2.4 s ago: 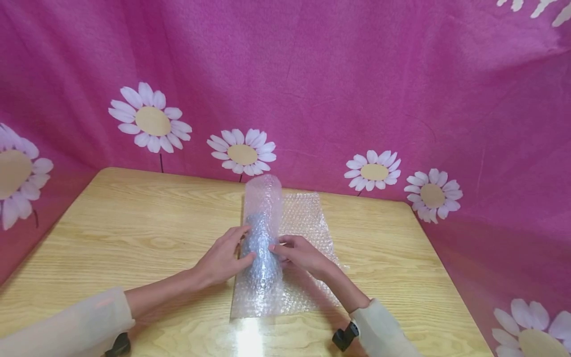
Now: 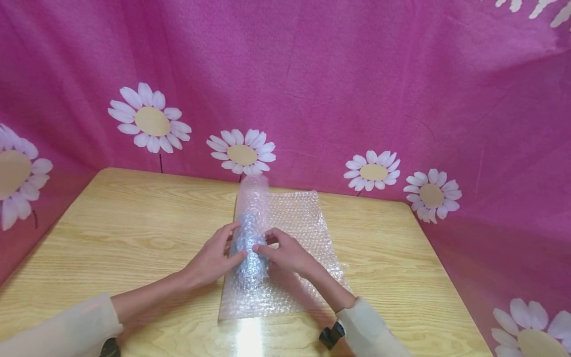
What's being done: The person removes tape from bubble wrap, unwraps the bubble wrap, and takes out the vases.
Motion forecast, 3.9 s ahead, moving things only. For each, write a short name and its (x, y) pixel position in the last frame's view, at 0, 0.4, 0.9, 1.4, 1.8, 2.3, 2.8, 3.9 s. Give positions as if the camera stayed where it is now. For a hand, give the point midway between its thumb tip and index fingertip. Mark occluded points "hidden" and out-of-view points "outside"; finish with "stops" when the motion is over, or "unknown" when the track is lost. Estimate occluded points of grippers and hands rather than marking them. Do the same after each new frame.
right hand: (263, 240) (258, 240) (251, 239) (256, 238) (265, 237) (277, 244) (283, 254) unknown

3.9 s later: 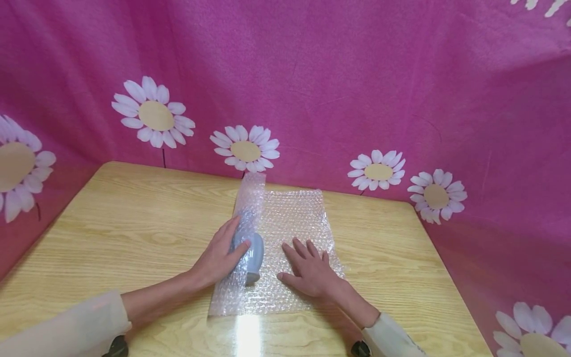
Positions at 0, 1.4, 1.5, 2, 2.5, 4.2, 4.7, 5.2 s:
bubble wrap sheet: (269, 249) (267, 249) (267, 249) (266, 249) (263, 248) (260, 248) stops
left hand: (249, 225) (237, 220) (236, 219) (229, 221) (221, 223) (200, 228) (198, 230) (204, 237)

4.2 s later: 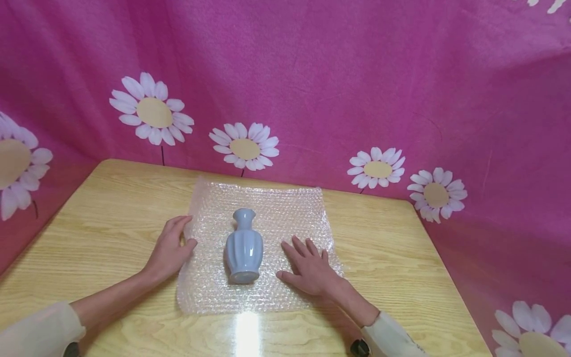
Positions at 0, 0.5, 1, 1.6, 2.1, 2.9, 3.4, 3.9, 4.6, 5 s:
left hand: (199, 225) (197, 228) (203, 235) (208, 241) (223, 231) (246, 228) (256, 232) (257, 234) (260, 240) (262, 245)

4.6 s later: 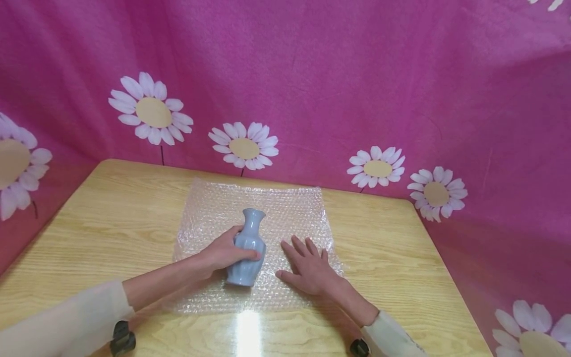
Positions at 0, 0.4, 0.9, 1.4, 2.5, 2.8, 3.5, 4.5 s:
light blue ceramic vase: (247, 250) (250, 256) (249, 259) (240, 238) (188, 183) (178, 177) (172, 169) hidden
left hand: (259, 240) (262, 245) (260, 248) (249, 230) (197, 177) (189, 172) (182, 164) unknown

